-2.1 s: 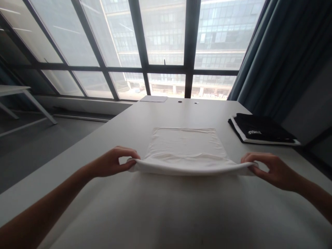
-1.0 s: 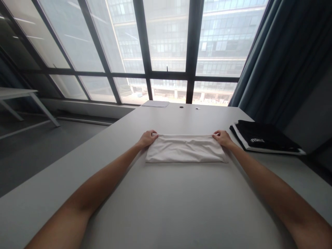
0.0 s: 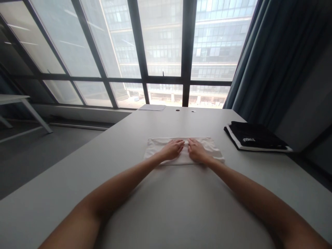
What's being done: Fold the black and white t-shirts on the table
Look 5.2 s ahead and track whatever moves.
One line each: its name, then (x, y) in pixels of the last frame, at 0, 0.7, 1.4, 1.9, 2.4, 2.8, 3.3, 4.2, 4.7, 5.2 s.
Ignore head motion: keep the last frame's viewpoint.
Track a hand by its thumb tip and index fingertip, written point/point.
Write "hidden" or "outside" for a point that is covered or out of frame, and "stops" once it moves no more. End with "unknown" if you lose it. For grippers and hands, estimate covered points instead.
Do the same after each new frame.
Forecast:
white t-shirt: (184, 151) (183, 151) (185, 150) (184, 150) (184, 151) (176, 152) (164, 150) stops
left hand: (182, 148)/(185, 144) (184, 149)/(186, 143) (190, 155)/(192, 147) (192, 169)/(198, 157) (193, 141)/(193, 141) (184, 130)/(186, 133) (165, 136)/(169, 135) (159, 140)/(158, 132) (158, 143)/(155, 137) (154, 152)/(153, 144)
right hand: (190, 146)/(189, 140) (188, 145)/(187, 139) (213, 138)/(212, 136) (214, 147)/(218, 147) unknown

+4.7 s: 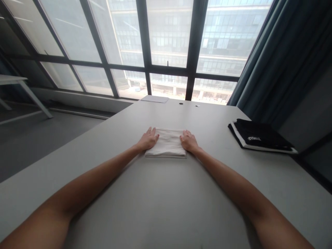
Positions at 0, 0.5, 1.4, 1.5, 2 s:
white t-shirt: (167, 144) (168, 143) (279, 105) (275, 107) (268, 129)
left hand: (160, 135)/(158, 129) (157, 144)/(156, 136) (259, 104)/(258, 97) (264, 109)/(262, 101) (257, 130)/(254, 123)
right hand: (181, 136)/(183, 131) (179, 148)/(182, 143) (300, 101)/(298, 97) (298, 108)/(296, 104) (284, 134)/(284, 131)

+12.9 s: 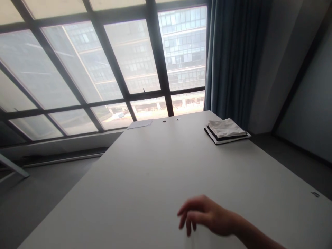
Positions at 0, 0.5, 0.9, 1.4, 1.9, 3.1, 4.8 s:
white t-shirt: (226, 128) (226, 128) (226, 128) (224, 126) (201, 138) (129, 157) (116, 141)
right hand: (188, 220)/(183, 218) (189, 163)/(187, 160) (190, 161)/(188, 162) (218, 134)/(218, 132) (188, 153)/(187, 155) (197, 153)/(196, 155) (193, 156)/(192, 157)

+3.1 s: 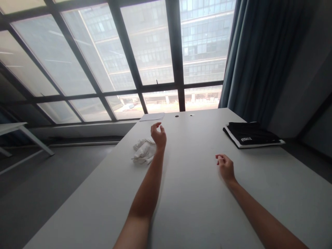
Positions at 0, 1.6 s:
white t-shirt: (144, 151) (132, 134)
left hand: (161, 127)/(162, 124) (110, 100)/(117, 104)

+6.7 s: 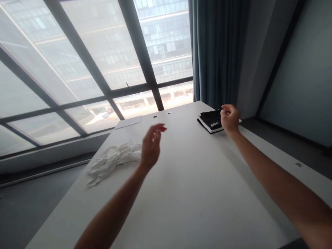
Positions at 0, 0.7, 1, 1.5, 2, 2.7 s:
black t-shirt with printed lettering: (214, 119) (206, 123) (182, 159) (186, 157) (151, 149) (95, 170)
left hand: (162, 134)/(164, 129) (169, 150)/(171, 148) (163, 152)/(163, 146) (180, 161)/(183, 161) (116, 141)/(118, 140) (117, 152)/(115, 149)
right hand: (225, 110)/(223, 106) (202, 122)/(201, 121) (179, 155)/(178, 157) (202, 145)/(201, 142) (203, 148)/(200, 144) (201, 147)/(199, 144)

